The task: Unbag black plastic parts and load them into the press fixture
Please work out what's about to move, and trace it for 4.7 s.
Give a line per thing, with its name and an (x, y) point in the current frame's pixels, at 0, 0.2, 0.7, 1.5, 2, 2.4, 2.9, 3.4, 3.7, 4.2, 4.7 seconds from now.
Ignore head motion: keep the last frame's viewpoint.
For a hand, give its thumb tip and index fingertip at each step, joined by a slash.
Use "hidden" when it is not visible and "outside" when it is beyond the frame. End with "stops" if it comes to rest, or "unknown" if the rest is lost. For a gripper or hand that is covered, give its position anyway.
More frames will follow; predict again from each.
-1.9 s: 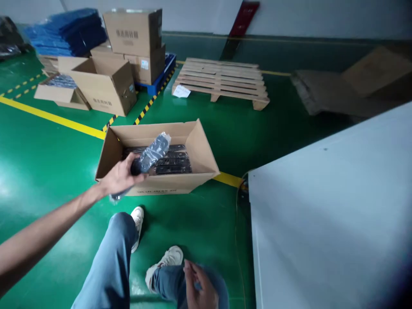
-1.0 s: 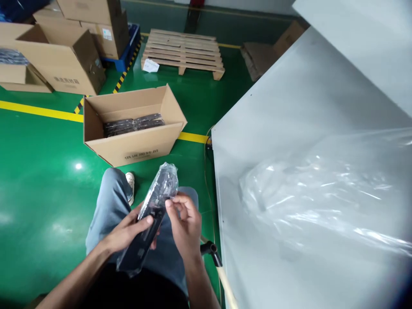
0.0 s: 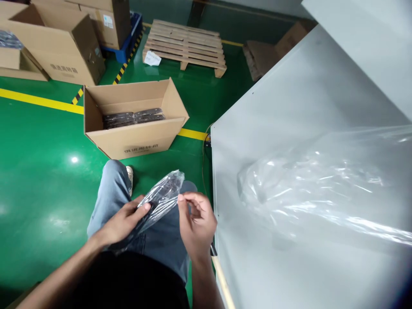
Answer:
black plastic part in clear bag: (147, 212) (131, 219) (134, 227) (138, 223) (135, 226) (140, 223) (150, 218) (153, 216) (144, 240) (170, 229) (171, 225)
left hand: (150, 202)/(151, 205) (140, 195)/(142, 214) (143, 204)/(147, 214) (146, 198)/(140, 234) (149, 204)/(152, 216) (145, 201)/(151, 212) (152, 212)/(158, 211) (150, 209)/(151, 215) (148, 205)/(159, 241) (163, 206)/(164, 195) (158, 197)/(160, 199)
right hand: (185, 196)/(185, 194) (183, 198)/(187, 184) (183, 203)/(172, 199) (170, 211)/(160, 210) (169, 212)/(161, 216) (176, 209)/(177, 198) (185, 195)/(181, 201) (191, 200)/(184, 204) (181, 201)/(170, 189) (165, 203)/(172, 187) (165, 206)/(178, 185)

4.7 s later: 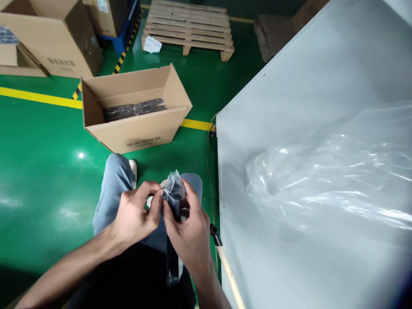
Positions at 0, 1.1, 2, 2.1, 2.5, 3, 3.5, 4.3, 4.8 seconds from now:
black plastic part in clear bag: (174, 219) (177, 208) (176, 207) (177, 207) (182, 238) (172, 220) (193, 203) (211, 203) (197, 200)
left hand: (160, 191)/(162, 192) (165, 192)/(167, 194) (164, 191)/(165, 196) (162, 189)/(163, 194) (153, 178)/(151, 181) (159, 160)/(152, 169) (173, 205)/(169, 202) (145, 175)/(144, 182) (160, 196)/(157, 210)
right hand: (167, 199)/(181, 177) (168, 198)/(176, 184) (167, 195)/(177, 182) (167, 195)/(177, 182) (193, 190)/(170, 187) (176, 191)/(167, 196) (202, 181)/(191, 184) (219, 178)/(207, 185) (210, 174)/(199, 183)

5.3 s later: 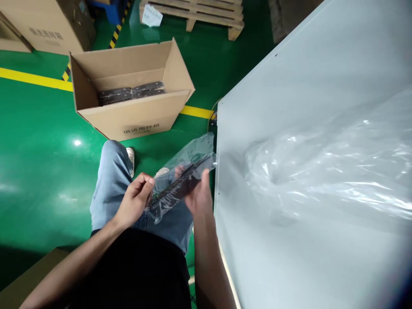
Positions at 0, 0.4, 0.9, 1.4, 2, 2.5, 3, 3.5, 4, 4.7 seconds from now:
black plastic part in clear bag: (182, 184) (179, 185) (186, 194) (180, 208) (178, 215) (188, 199) (193, 198) (196, 193) (187, 186) (177, 182)
left hand: (157, 178)/(151, 189) (150, 178)/(144, 187) (147, 185)/(142, 193) (156, 160)/(165, 174) (144, 150)/(142, 158) (148, 164)/(147, 164) (145, 193)/(143, 179) (132, 176)/(134, 178) unknown
right hand: (201, 166)/(186, 166) (177, 180)/(182, 170) (197, 182)/(188, 171) (177, 191)/(168, 184) (192, 189)/(171, 177) (184, 182)/(187, 176) (191, 189)/(195, 176) (201, 187)/(201, 173) (195, 190)/(191, 168) (191, 174)/(192, 167)

